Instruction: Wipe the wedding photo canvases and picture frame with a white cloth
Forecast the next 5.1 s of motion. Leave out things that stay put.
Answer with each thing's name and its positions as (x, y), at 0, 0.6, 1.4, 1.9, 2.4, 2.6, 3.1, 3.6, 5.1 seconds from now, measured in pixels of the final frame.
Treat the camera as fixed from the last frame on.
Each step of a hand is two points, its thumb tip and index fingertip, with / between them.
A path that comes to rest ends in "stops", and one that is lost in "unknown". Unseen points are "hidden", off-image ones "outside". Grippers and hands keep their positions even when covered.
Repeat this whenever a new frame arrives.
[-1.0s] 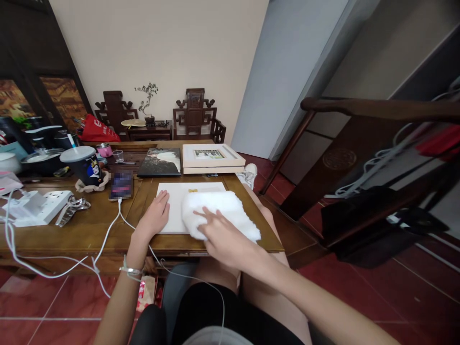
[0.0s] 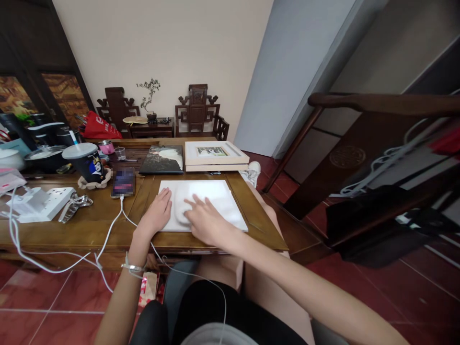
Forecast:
white cloth: (204, 204) (207, 218) (190, 201) (206, 185) (217, 180) (221, 178) (240, 208) (224, 177) (243, 224)
left hand: (171, 201)/(173, 192) (170, 202)/(174, 192) (161, 186)/(165, 180) (173, 201)/(174, 193) stops
right hand: (195, 222)/(186, 218) (192, 246)/(183, 240) (178, 226)/(170, 223) (194, 198)/(189, 198) unknown

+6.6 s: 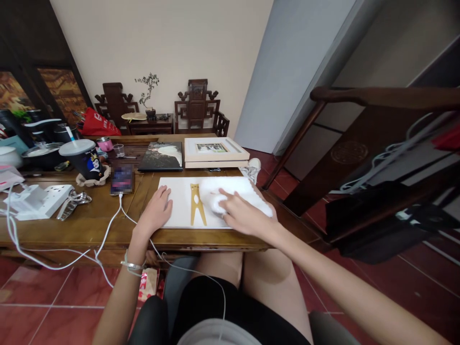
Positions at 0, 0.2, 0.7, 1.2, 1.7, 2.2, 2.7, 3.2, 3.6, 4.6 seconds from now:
white cloth: (233, 196) (222, 178) (231, 217) (213, 180) (218, 223) (206, 184) (208, 218) (196, 182) (191, 209) (188, 173)
left hand: (171, 200)/(171, 191) (171, 200)/(170, 190) (171, 200)/(171, 189) (170, 200)/(171, 189) (171, 200)/(172, 189) (171, 199)/(171, 190) (170, 200)/(172, 189) (170, 197)/(173, 189) (161, 184)/(166, 180) (171, 198)/(174, 190)
right hand: (229, 213)/(222, 217) (214, 189)/(209, 192) (228, 246)/(216, 245) (204, 193)/(197, 193) (212, 258)/(200, 255) (190, 199)/(184, 196) (195, 247)/(185, 241) (184, 199)/(176, 197) (187, 238)/(177, 239) (169, 188)/(169, 181)

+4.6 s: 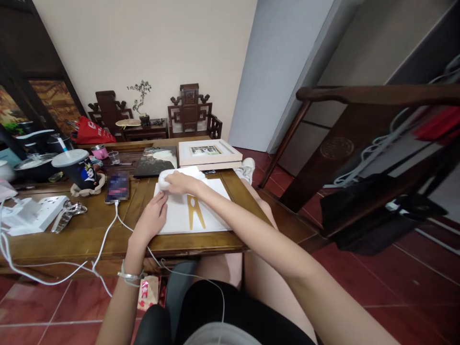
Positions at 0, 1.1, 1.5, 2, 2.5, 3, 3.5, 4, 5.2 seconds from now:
white cloth: (183, 177) (229, 195) (220, 178) (240, 222) (217, 178) (240, 223) (210, 184) (219, 226) (201, 210)
right hand: (165, 194)/(164, 187) (229, 211)/(224, 216) (217, 188)/(214, 193) (249, 258)/(237, 264) (215, 189)/(211, 193) (250, 257)/(237, 262) (202, 196)/(197, 199) (220, 262)/(205, 261) (191, 235)/(180, 232)

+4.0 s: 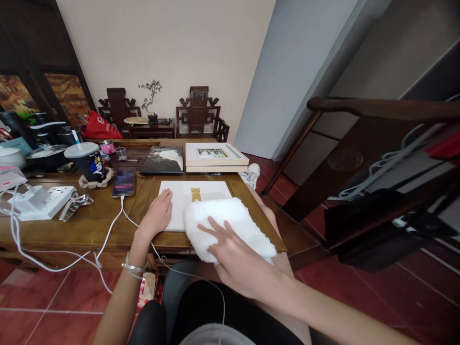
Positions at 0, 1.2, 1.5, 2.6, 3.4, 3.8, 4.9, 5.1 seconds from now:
white cloth: (224, 226) (206, 210) (197, 186) (193, 198) (194, 181) (193, 179) (226, 180) (224, 178)
left hand: (172, 202)/(173, 193) (171, 203)/(174, 193) (172, 202)/(176, 193) (167, 189)/(169, 181) (174, 203)/(177, 194) stops
right hand: (223, 261)/(207, 259) (195, 234)/(184, 230) (185, 202)/(178, 199) (180, 223)/(173, 220) (183, 191)/(180, 193) (176, 187)/(177, 186) (223, 188)/(221, 193) (221, 183)/(218, 188)

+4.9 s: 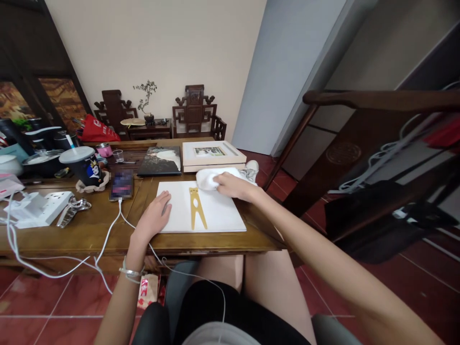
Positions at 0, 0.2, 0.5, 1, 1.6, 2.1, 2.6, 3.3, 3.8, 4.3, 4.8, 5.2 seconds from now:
white cloth: (223, 179) (221, 177) (230, 200) (233, 204) (231, 202) (229, 199) (212, 195) (205, 190) (208, 220) (200, 191) (207, 222) (201, 197)
right hand: (221, 187)/(219, 192) (218, 182)/(215, 187) (236, 218)/(230, 224) (237, 222)/(230, 228) (231, 225)/(223, 228) (227, 217)/(219, 221) (202, 211)/(195, 210) (194, 204)/(187, 202) (196, 249)/(188, 245) (188, 207)/(181, 203) (197, 254)/(189, 251) (189, 217)/(182, 212)

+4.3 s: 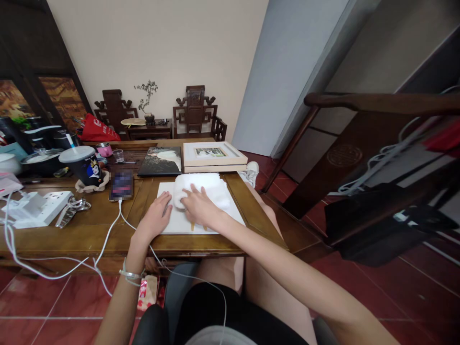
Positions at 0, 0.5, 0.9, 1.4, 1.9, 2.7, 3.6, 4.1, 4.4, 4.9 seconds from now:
white cloth: (201, 192) (208, 223) (202, 198) (192, 213) (198, 184) (224, 178) (222, 177) (242, 224) (231, 198) (230, 193)
left hand: (172, 205)/(174, 196) (170, 205)/(174, 196) (172, 205)/(174, 196) (163, 191)/(166, 182) (172, 203)/(177, 198) stops
right hand: (189, 208)/(182, 204) (198, 256)/(190, 253) (191, 218)/(183, 213) (185, 244)/(175, 242) (185, 196)/(181, 197) (220, 187)/(216, 191) (217, 181)/(213, 185) (252, 260)/(238, 264) (229, 214)/(222, 219) (226, 212)/(221, 214)

